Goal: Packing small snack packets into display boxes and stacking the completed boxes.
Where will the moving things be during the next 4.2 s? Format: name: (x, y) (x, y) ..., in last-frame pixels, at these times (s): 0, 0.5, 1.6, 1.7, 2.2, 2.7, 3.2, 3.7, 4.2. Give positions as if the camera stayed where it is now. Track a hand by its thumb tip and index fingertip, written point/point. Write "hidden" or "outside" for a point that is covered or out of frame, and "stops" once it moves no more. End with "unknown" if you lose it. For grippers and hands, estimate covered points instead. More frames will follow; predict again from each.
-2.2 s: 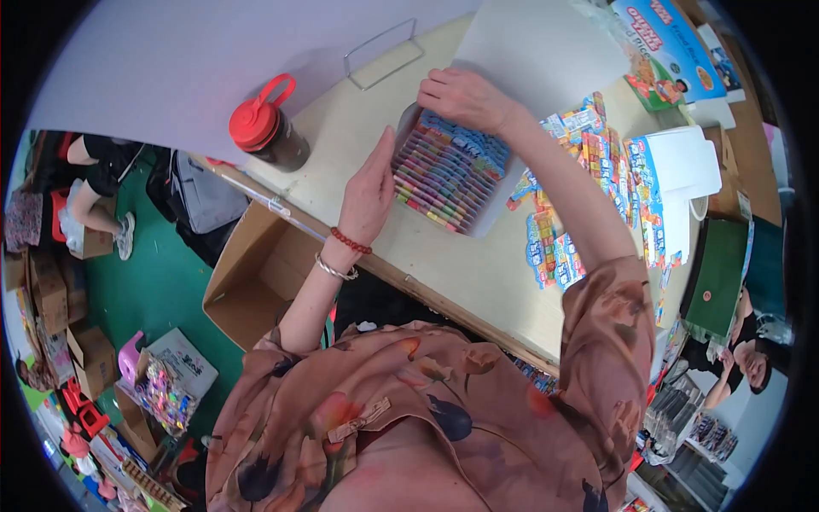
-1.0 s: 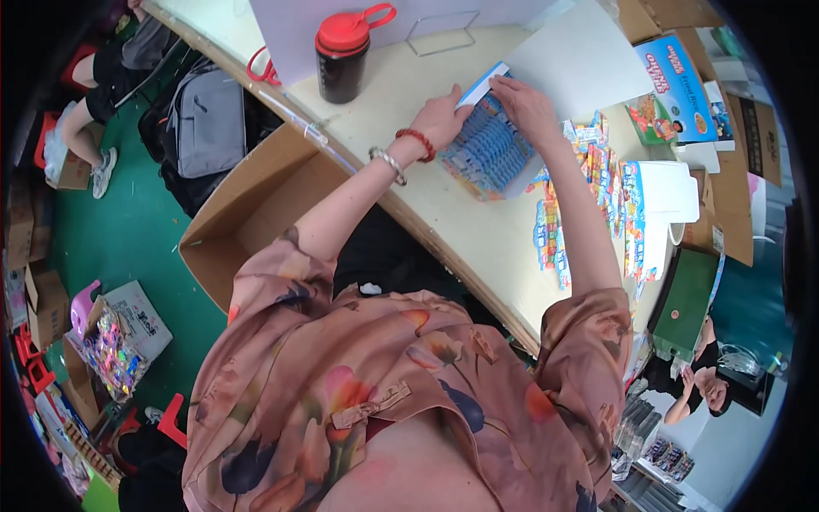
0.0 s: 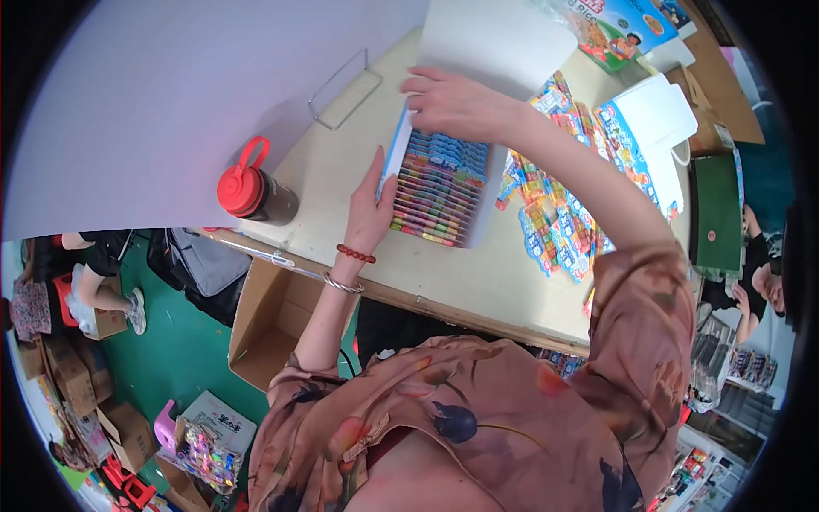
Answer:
blue display box filled with snack packets: (442, 179) (433, 170) (431, 172) (432, 172) (423, 169) (436, 167) stops
left hand: (392, 179)/(380, 150) (466, 229)/(476, 196) (458, 248)/(466, 216) (468, 242)/(474, 210) (389, 107)/(388, 97) (395, 145)/(400, 125) (393, 236)/(394, 185) (387, 224)/(395, 201) (413, 238)/(446, 215)
right hand: (429, 130)/(436, 122) (477, 186)/(486, 183) (472, 141)/(485, 127) (474, 129)/(481, 119) (472, 122)/(472, 111) (496, 164)/(487, 144) (469, 236)/(481, 190) (477, 238)/(474, 216) (464, 245)/(464, 226)

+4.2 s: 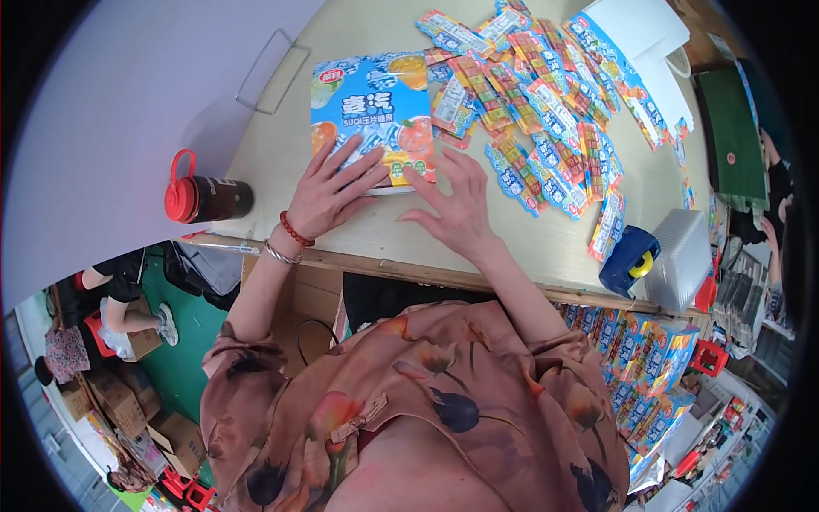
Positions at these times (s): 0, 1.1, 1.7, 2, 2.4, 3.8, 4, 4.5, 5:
blue display box filled with snack packets: (372, 120) (387, 129) (387, 128) (393, 129) (391, 131) (391, 139) (378, 145) (617, 246) (631, 496)
left hand: (367, 199)/(389, 168) (380, 197)/(398, 178) (380, 197)/(396, 177) (398, 201)/(414, 182) (401, 202)/(408, 174) (350, 188)/(320, 153) (322, 186)/(325, 164) (475, 259)/(469, 166) (507, 249)/(529, 220)
right hand: (420, 197)/(410, 176) (636, 288)/(629, 289) (611, 297)/(606, 297) (599, 293)/(600, 293) (450, 211)/(443, 218) (432, 122)/(424, 123) (411, 146)/(420, 130) (639, 334)/(654, 289) outside

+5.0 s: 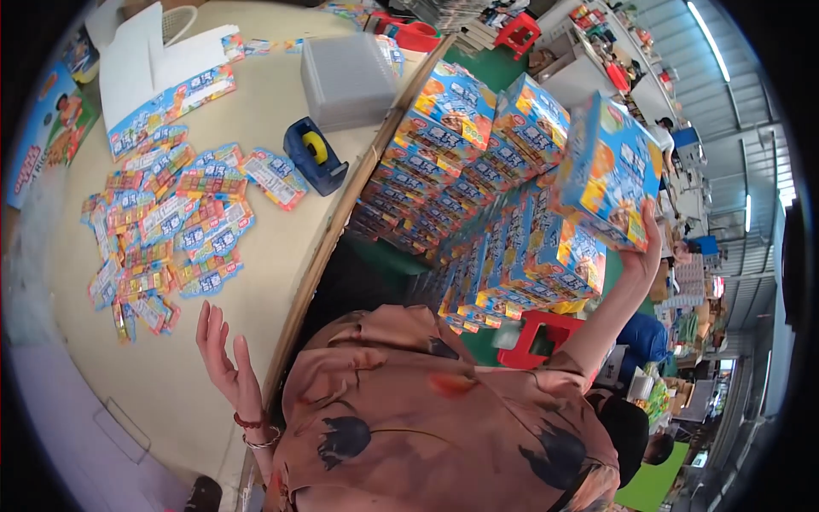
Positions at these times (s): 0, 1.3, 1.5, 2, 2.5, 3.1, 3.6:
blue display box filled with snack packets: (612, 173) (507, 216) (499, 217) (499, 217) (536, 216) (543, 267) (441, 257)
closed blue display box: (569, 256) (569, 256) (569, 256) (569, 256) (569, 256) (569, 256) (588, 229)
left hand: (234, 336)/(214, 308) (287, 295)/(289, 275) (282, 299)/(284, 279) (282, 299)/(282, 281) (490, 280)/(497, 273) (509, 203)/(511, 227) (554, 223)/(509, 234)
right hand: (646, 207)/(644, 195) (544, 235)/(553, 208) (537, 237)/(546, 208) (535, 236)/(545, 206) (570, 245)/(576, 221) (532, 333)/(552, 276) (423, 291)/(438, 257)

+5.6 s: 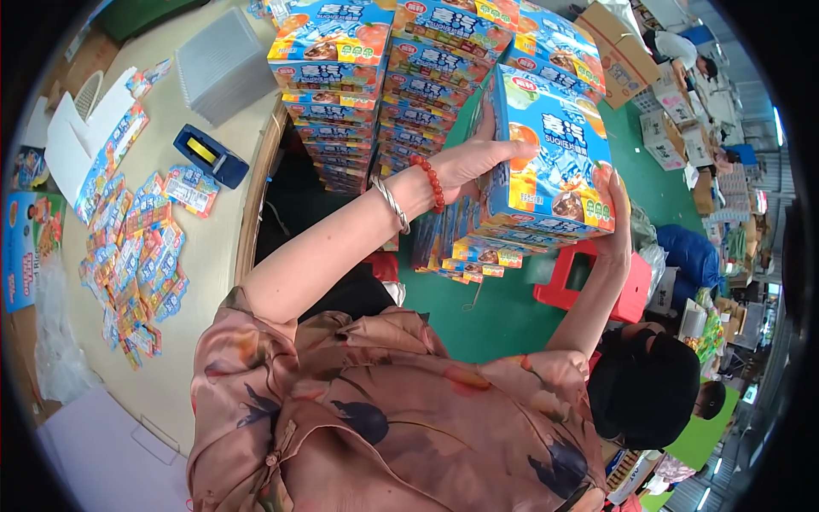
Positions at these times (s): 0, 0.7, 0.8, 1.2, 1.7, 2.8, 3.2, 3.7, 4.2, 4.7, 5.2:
closed blue display box: (553, 154) (567, 164) (570, 164) (580, 179) (550, 185) (388, 199) (396, 216) (402, 220) (391, 206) (394, 218) (383, 222)
left hand: (544, 148)/(509, 107) (558, 171)/(497, 136) (558, 179)/(499, 140) (568, 182)/(513, 143) (484, 197)/(481, 154) (372, 222)/(374, 200) (375, 233)/(367, 213) (367, 257)/(367, 247) (356, 238)/(350, 226) (343, 237)/(339, 227) (341, 240)/(339, 231)
right hand: (619, 175)/(594, 164) (589, 175)/(572, 164) (588, 178)/(570, 167) (587, 184)/(569, 170) (559, 210)/(542, 190) (437, 238)/(422, 235) (433, 257)/(426, 253) (415, 262)/(406, 262) (423, 244)/(406, 237) (405, 242)/(411, 244) (399, 244)/(410, 242)

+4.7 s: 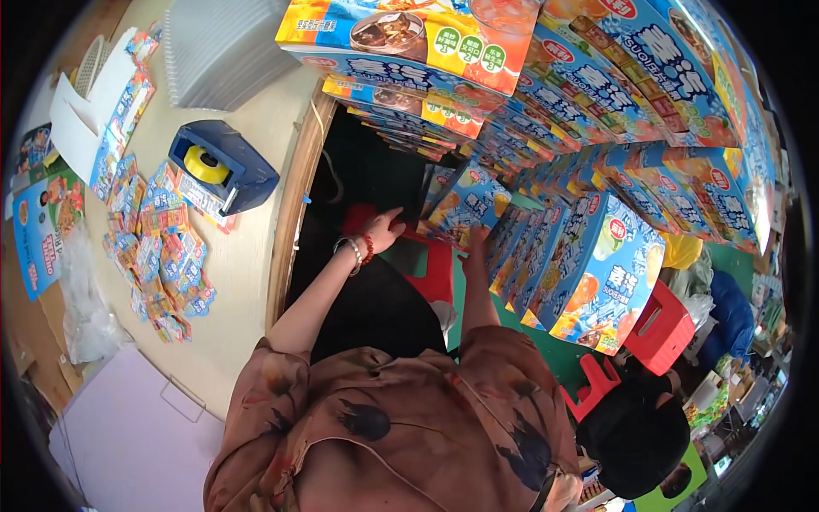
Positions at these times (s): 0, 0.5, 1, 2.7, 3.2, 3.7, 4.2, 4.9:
closed blue display box: (468, 205) (456, 209) (460, 200) (448, 219) stops
empty folding display box, white inside: (100, 118) (100, 118) (100, 118) (100, 118) (100, 118) (98, 116) (122, 316) (191, 353)
left hand: (405, 224)/(403, 207) (402, 225)/(403, 211) (404, 224)/(402, 206) (262, 356)/(237, 336) (227, 327)/(197, 318) (211, 331)/(182, 325) (140, 323)/(151, 314) (209, 383)/(183, 378)
right hand: (474, 229)/(479, 228) (467, 232)/(479, 227) (476, 225)/(470, 211) (434, 187)/(432, 173) (109, 177)/(92, 168) (141, 100)/(123, 85) (153, 355)/(151, 344) (179, 320)/(172, 313)

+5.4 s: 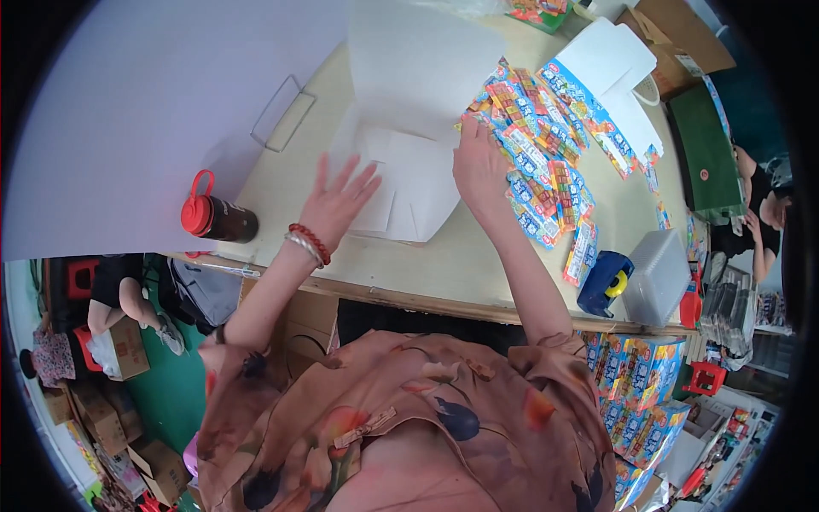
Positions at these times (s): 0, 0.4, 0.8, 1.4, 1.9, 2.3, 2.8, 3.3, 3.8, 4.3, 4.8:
empty folding display box, white inside: (403, 173) (366, 174) (361, 168) (334, 141) (362, 150) (362, 150) (362, 150) (362, 150) (362, 150) (340, 158) (307, 160)
clear ridged plastic tray: hidden hidden hidden (663, 282) (664, 278) (666, 277) (714, 187) (301, 124) (355, 131) (337, 156) (303, 160)
left hand: (341, 198)/(386, 171) (373, 238)/(374, 192) (342, 236)/(359, 189) (338, 206)/(357, 156) (344, 154)/(349, 113) (384, 161)/(393, 115) (414, 194)/(409, 113) (296, 130)/(256, 99) (348, 150)/(306, 126) (337, 173)/(315, 127) (318, 186)/(313, 157)
right hand: (465, 151)/(465, 137) (404, 174)/(402, 175) (384, 181)/(376, 166) (646, 303)/(653, 297) (649, 297)/(651, 298) (652, 300)/(656, 287) (704, 237)/(706, 215) (618, 128)/(632, 107) (568, 208)/(576, 189) (532, 206)/(540, 187) (556, 199)/(567, 185)

